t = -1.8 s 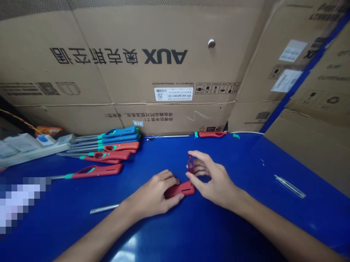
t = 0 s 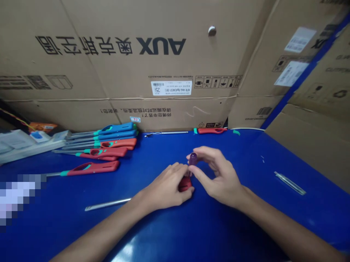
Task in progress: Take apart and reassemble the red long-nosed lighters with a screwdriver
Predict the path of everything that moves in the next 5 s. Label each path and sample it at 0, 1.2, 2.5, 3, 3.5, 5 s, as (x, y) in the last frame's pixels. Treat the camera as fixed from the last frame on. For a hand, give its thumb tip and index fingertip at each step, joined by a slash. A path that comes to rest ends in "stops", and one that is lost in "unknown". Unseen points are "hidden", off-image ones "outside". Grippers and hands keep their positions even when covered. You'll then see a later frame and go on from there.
right hand: (194, 169)/(192, 156) (195, 168)/(187, 150) (192, 170)/(188, 149) (193, 171)/(186, 154) (191, 170)/(185, 154) (191, 168)/(185, 157)

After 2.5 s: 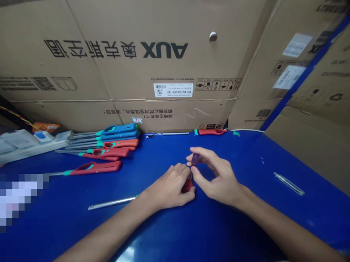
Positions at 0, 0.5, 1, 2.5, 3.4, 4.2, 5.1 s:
small screwdriver with purple handle: (195, 162) (193, 163) (193, 164) (193, 165) (202, 160) (207, 171) (207, 185)
red lighter casing half with slot: (185, 186) (186, 186) (186, 185) (186, 185) (183, 184) (164, 186) (173, 188)
left hand: (191, 189)/(189, 185) (192, 188)/(187, 186) (192, 188)/(186, 186) (193, 188)/(187, 185) (187, 181)/(188, 185) (188, 181)/(184, 182) (185, 186)/(185, 188)
right hand: (193, 169)/(189, 149) (194, 170)/(187, 153) (192, 169)/(187, 153) (193, 167)/(187, 157) (204, 161)/(194, 159) (202, 168)/(190, 166) (186, 202)/(195, 189)

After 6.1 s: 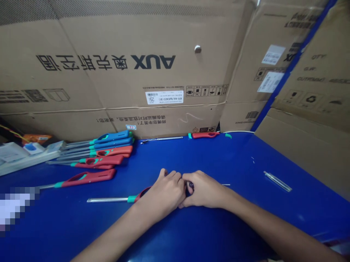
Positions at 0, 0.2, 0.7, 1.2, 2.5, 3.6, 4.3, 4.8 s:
small screwdriver with purple handle: (200, 186) (201, 186) (201, 187) (202, 177) (225, 164) (252, 216) (281, 204) (309, 215)
red lighter casing half with slot: (165, 192) (166, 191) (166, 191) (168, 193) (180, 186) (196, 247) (227, 218) (248, 215)
metal lighter nozzle tube with wires: (108, 199) (109, 198) (114, 192) (113, 194) (124, 184) hidden (187, 210) (206, 198)
green lighter nozzle collar: (132, 199) (132, 198) (135, 193) (134, 195) (153, 186) (189, 247) (164, 205) (188, 205)
left hand: (182, 190)/(179, 191) (184, 187)/(180, 189) (183, 190)/(181, 192) (182, 170)/(182, 180) (166, 191)/(165, 185) (188, 255)/(177, 255) (165, 209)/(161, 213) (185, 212)/(177, 215)
right hand: (181, 210)/(189, 192) (181, 209)/(188, 192) (183, 206)/(190, 193) (185, 180)/(184, 181) (209, 172)/(208, 168) (206, 234)/(204, 234) (229, 216)/(225, 219) unknown

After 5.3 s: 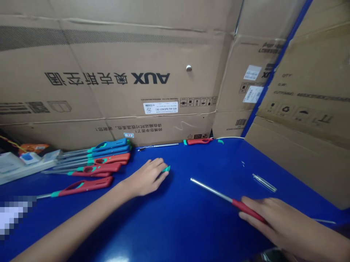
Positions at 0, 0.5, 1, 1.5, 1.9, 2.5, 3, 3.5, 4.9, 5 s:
small screwdriver with purple handle: (312, 219) (264, 190) (201, 178) (200, 179) (200, 177) hidden hidden hidden (219, 173) (241, 174)
red lighter casing half with slot: (254, 213) (225, 193) (178, 191) (180, 194) (181, 188) (187, 176) (183, 194) (191, 176) (193, 180) (193, 180)
red lighter casing half, hollow tray: hidden hidden hidden hidden (173, 197) (185, 197) (188, 202) (184, 192) stops
metal lighter nozzle tube with wires: (212, 191) (192, 181) (143, 195) (144, 198) (151, 197) (150, 194) (132, 204) (121, 203) (118, 198) (116, 199)
green lighter nozzle collar: (167, 170) (177, 157) (185, 147) stops
clear lighter fuel tank: hidden hidden hidden hidden hidden (193, 198) (193, 198) (193, 198) (193, 188) (208, 178)
left hand: (167, 172)/(166, 173) (190, 152)/(188, 151) (161, 195)/(163, 194) (163, 198)/(165, 198) (161, 199)/(163, 200) (161, 197)/(165, 193) (178, 200)/(180, 200) (168, 194)/(168, 194) (161, 188)/(166, 187) (160, 187)/(164, 184)
right hand: (239, 212)/(244, 212) (215, 195)/(220, 193) (168, 201)/(171, 188) (172, 199)/(173, 193) (172, 192)/(171, 185) (175, 174)/(176, 180) (164, 180)/(168, 189) (180, 177)/(183, 173) (190, 191)/(195, 197) (205, 179)/(206, 184)

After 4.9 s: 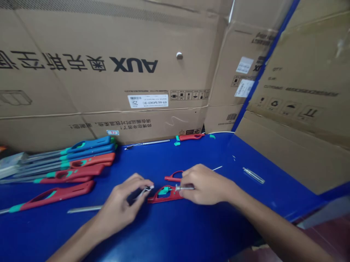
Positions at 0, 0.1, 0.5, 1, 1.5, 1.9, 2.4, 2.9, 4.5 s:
small screwdriver with purple handle: (212, 170) (234, 170) (270, 185) (272, 179) (271, 175) (237, 180) (202, 175) (208, 177) (210, 174)
metal lighter nozzle tube with wires: (97, 208) (95, 210) (101, 212) (101, 211) (102, 211) (122, 210) (122, 192) (137, 155) hidden
clear lighter fuel tank: (186, 188) (201, 177) (254, 177) (255, 172) (259, 170) (258, 173) stops
left hand: (150, 191)/(156, 188) (150, 190)/(154, 186) (155, 196)/(161, 192) (154, 198)/(161, 194) (159, 204)/(161, 198) (134, 215)/(135, 206) (136, 190)/(136, 194) (136, 133)/(130, 132) unknown
right hand: (182, 192)/(189, 197) (198, 177)/(199, 182) (253, 178)/(252, 175) (255, 172)/(255, 175) (256, 170)/(259, 173) (220, 177)/(218, 176) (167, 196)/(166, 193) (168, 187)/(169, 184) (176, 180)/(177, 184)

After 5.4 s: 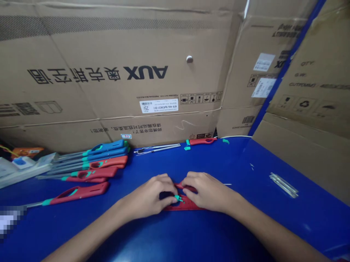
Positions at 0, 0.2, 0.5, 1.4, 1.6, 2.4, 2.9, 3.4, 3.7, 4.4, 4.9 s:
small screwdriver with purple handle: (221, 184) (196, 185) (205, 166) (215, 150) (213, 154) (200, 176) (212, 180) (209, 184) stops
red lighter casing half with slot: (194, 189) (194, 189) (194, 189) (194, 189) (194, 189) (194, 189) (172, 195) (171, 199) stops
red lighter casing half, hollow tray: (185, 205) (185, 204) (185, 204) (180, 201) (179, 201) (175, 203) (172, 203) stops
green lighter trigger: (178, 198) (180, 185) (192, 165) (223, 142) stops
left hand: (178, 200)/(180, 200) (179, 182)/(180, 186) (178, 182)/(180, 177) (156, 208)/(162, 209) (155, 209)/(161, 210) (152, 208)/(158, 200) (148, 208)/(156, 191) (148, 207)/(156, 193) (148, 206)/(157, 196) (150, 207)/(157, 205) (150, 208)/(159, 205)
right hand: (186, 189)/(183, 191) (185, 190)/(176, 179) (192, 167)/(193, 163) (206, 150)/(206, 150) (190, 151)/(190, 148) (197, 196)/(196, 184) (182, 205)/(182, 197) (177, 210)/(178, 202) (175, 208)/(178, 203) (176, 209)/(179, 206) (177, 210)/(182, 204)

